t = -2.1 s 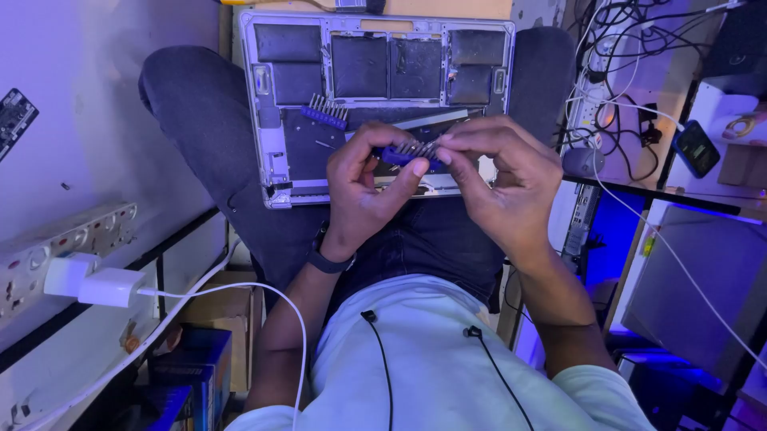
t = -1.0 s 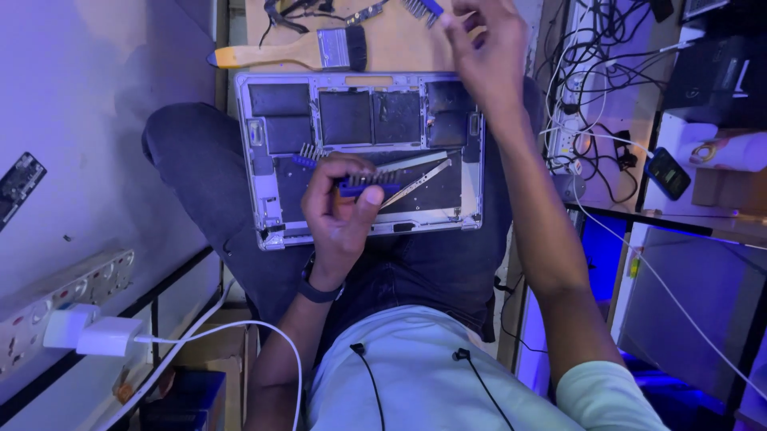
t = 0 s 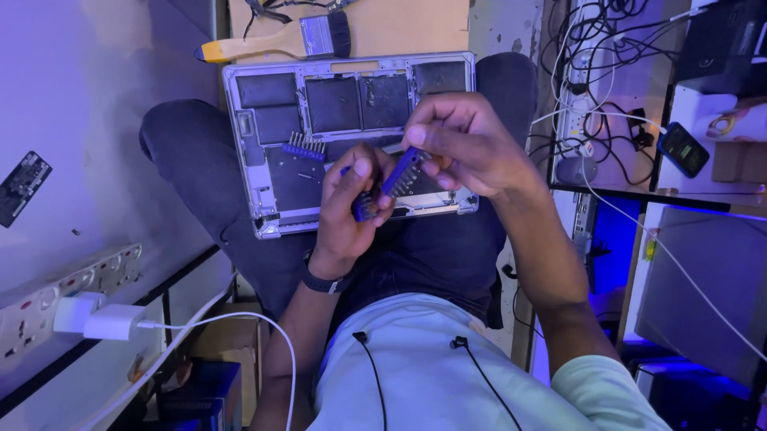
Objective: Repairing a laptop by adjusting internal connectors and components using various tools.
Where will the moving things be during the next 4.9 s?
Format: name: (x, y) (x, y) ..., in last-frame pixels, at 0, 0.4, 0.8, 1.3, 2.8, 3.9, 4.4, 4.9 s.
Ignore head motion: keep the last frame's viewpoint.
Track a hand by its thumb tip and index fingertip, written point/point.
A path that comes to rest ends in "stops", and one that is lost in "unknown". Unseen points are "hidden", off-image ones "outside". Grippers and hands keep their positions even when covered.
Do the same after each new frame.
pair of blue screwdriver bit holders: (362, 204) (371, 208) (370, 211) (367, 211) (350, 205) (346, 208) stops
blue screwdriver bit holder: (404, 171) (399, 187) (397, 186) (395, 178) (357, 171) (358, 181) stops
small metal screwdriver bit: hidden hidden hidden hidden (482, 169) (465, 204) stops
left hand: (362, 160)/(365, 184) (388, 177)/(387, 188) (387, 179)/(385, 186) (382, 178)/(381, 185) (356, 175)/(352, 156) (351, 179)/(348, 171) (347, 180)/(348, 178) (345, 181)/(347, 181)
right hand: (414, 133)/(412, 145) (405, 145)/(406, 157) (400, 146)/(402, 156) (399, 135)/(396, 137) (483, 174)/(493, 172) (472, 207)/(468, 201) (470, 207)/(466, 201) (468, 203)/(464, 193)

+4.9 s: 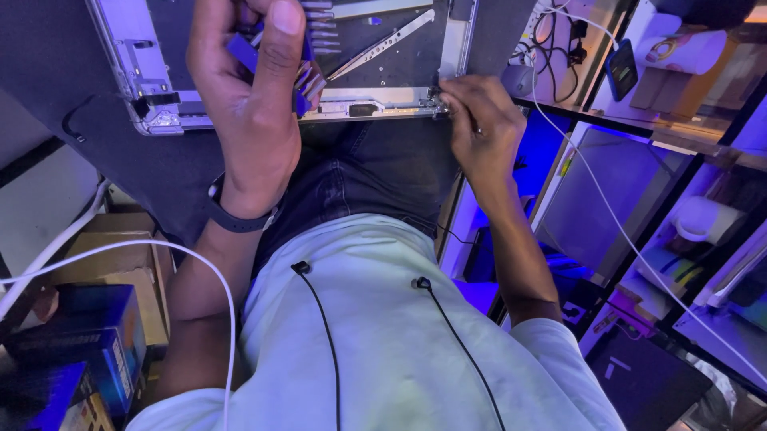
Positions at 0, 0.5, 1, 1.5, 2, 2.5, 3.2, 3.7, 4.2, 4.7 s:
pair of blue screwdriver bit holders: (276, 75) (275, 78) (272, 80) (270, 82) (268, 80) (267, 81) (273, 78) (268, 81) (288, 93) (298, 91)
left hand: (285, 14)/(287, 17) (285, 18)/(283, 10) (284, 21)/(282, 14) (282, 23)/(278, 11) (280, 24)/(274, 8) (278, 25)/(269, 18) (283, 25)/(279, 25) (276, 28)/(272, 34) (286, 28)/outside (297, 29)/outside
right hand: (445, 95)/(444, 79) (442, 89)/(444, 86) (449, 93)/(440, 90) (439, 90)/(441, 88) (444, 91)/(437, 86) (447, 97)/(432, 88) (440, 90)/(436, 87) (434, 92)/(435, 86) (419, 98)/(420, 81) (399, 102)/(391, 92)

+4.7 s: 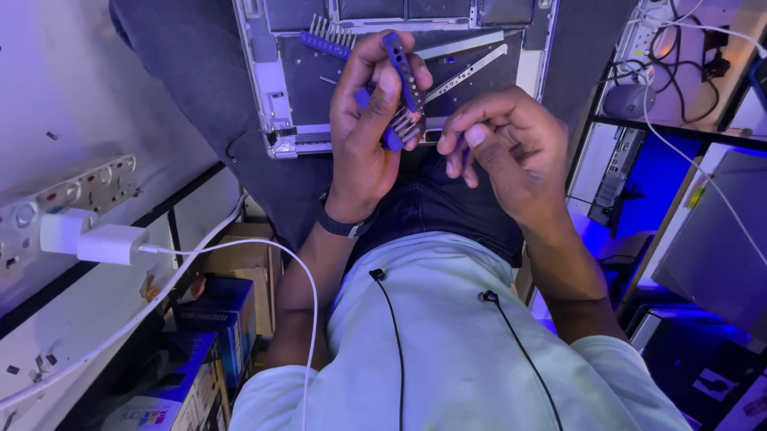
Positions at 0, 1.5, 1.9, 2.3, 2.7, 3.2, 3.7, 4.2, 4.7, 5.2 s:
pair of blue screwdriver bit holders: (388, 123) (377, 127) (420, 83) (366, 75) (344, 103) (369, 90) (365, 73) (357, 69) (365, 69) (383, 77)
blue screwdriver bit holder: (403, 72) (358, 79) (435, 65) (369, 47) (308, 49) (331, 24) (349, 36) (354, 37) (363, 40) (391, 47)
grey pen-shaped electric screwdriver: (449, 48) outside outside outside outside outside outside outside outside outside
small metal screwdriver bit: hidden hidden hidden hidden hidden hidden (432, 54) (442, 52) (443, 56) (445, 79)
left hand: (390, 80)/(406, 38) (383, 74)/(385, 71) (468, 66)/(479, 59) (396, 39)/(409, 28) (317, 25)/(347, 15) (356, 8)/outside (371, 16)/(392, 6) (380, 21)/(399, 12) (395, 29)/(408, 19) (427, 41)/(431, 30)
right hand: (471, 129)/(463, 121) outside outside (456, 108)/(461, 118) (440, 62)/(450, 47) (449, 63)/(470, 15) (439, 61)/(430, 42) (457, 59)/(449, 54) (456, 62)/(447, 55) (455, 79)/(445, 85)

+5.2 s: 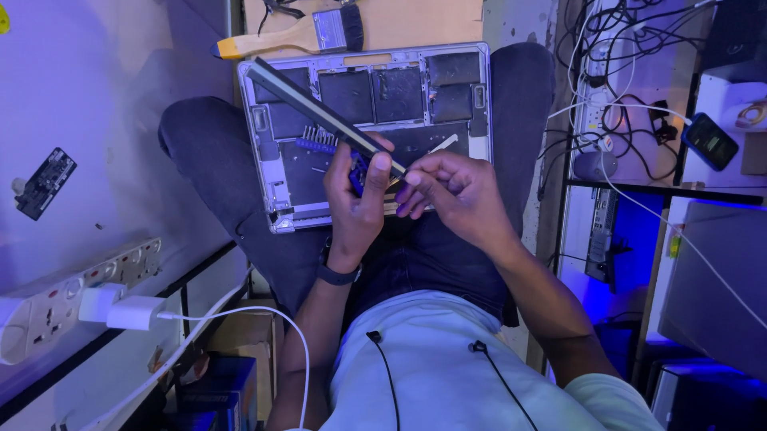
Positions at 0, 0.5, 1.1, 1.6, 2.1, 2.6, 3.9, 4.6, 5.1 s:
pair of blue screwdriver bit holders: (357, 180) (364, 177) (408, 209) hidden hidden hidden hidden hidden hidden
blue screwdriver bit holder: (361, 160) (369, 158) (416, 195) hidden hidden hidden hidden hidden hidden
grey pen-shaped electric screwdriver: (327, 117) (343, 99) (547, 127) (575, 179) (560, 194) (570, 194) (538, 204) (527, 207) (528, 212)
small metal screwdriver bit: (406, 176) (409, 178) (476, 186) (492, 187) (479, 201) (487, 200) (469, 202) (466, 202) hidden
left hand: (384, 156)/(389, 147) (391, 149)/(402, 152) (442, 202)/(440, 191) (463, 226)/(462, 200) (455, 221)/(463, 208) (451, 220)/(462, 207) (442, 214)/(460, 206) (442, 206)/(455, 205) (437, 203)/(451, 205)
right hand: (413, 175)/(408, 180) (416, 185)/(409, 195) (530, 145)/(516, 139) (549, 184)/(544, 168) (538, 200)/(535, 184) (552, 200)/(549, 183) (506, 203)/(514, 187) (495, 208)/(495, 195) (498, 211)/(493, 197)

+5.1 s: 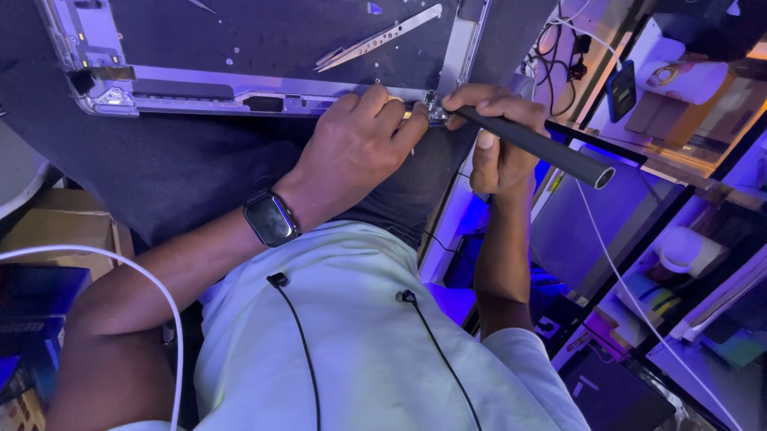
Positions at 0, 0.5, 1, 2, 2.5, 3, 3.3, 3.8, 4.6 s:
pair of blue screwdriver bit holders: hidden hidden hidden (340, 155) (256, 121) (270, 105) (296, 109) (314, 121) (302, 108)
blue screwdriver bit holder: hidden hidden hidden (355, 133) (238, 56) (266, 40) (300, 41) (317, 49) (445, 163)
grey pen-shaped electric screwdriver: (535, 144) (534, 139) (533, 140) (506, 66) (462, 2) outside stops
left hand: (404, 98)/(416, 105) (406, 124)/(415, 112) (407, 125)/(416, 108) (388, 151)/(398, 108) (175, 26)/outside (215, 38)/outside (246, 38)/outside (279, 51)/(328, 6) (263, 71)/outside
right hand: (490, 132)/(483, 107) (483, 124)/(493, 105) (481, 125)/(491, 103) (505, 66)/(500, 31) outside outside (344, 98)/(374, 67) (351, 78)/(369, 63) (458, 107)/(443, 101)

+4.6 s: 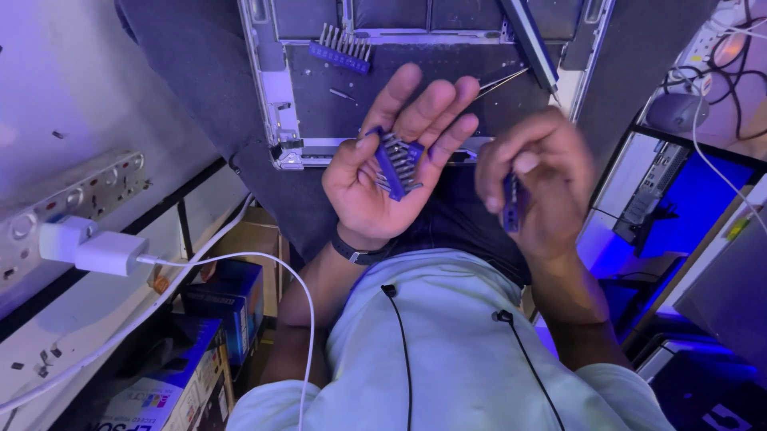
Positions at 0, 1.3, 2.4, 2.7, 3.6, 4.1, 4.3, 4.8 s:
pair of blue screwdriver bit holders: (397, 164) (410, 152) (430, 138) (442, 147) (420, 135) (416, 127) stops
blue screwdriver bit holder: (511, 201) (475, 192) (489, 175) (493, 213) hidden hidden hidden hidden
small metal screwdriver bit: hidden (438, 163) (451, 152) (468, 155) (554, 148) (548, 145) (548, 144) (540, 147)
left hand: (374, 142)/(413, 75) (391, 145)/(425, 139) (436, 148)/(451, 130) (448, 156)/(456, 136) (424, 138)/(443, 125) (415, 134)/(442, 123) (415, 135)/(441, 119) (410, 137)/(436, 116)
right hand: (522, 155)/(509, 151) (435, 167)/(450, 157) (448, 156)/(455, 153) (481, 155)/(477, 152) (559, 154)/(567, 142) (550, 150)/(557, 146) (552, 149)/(558, 146) (556, 151)/(545, 144)

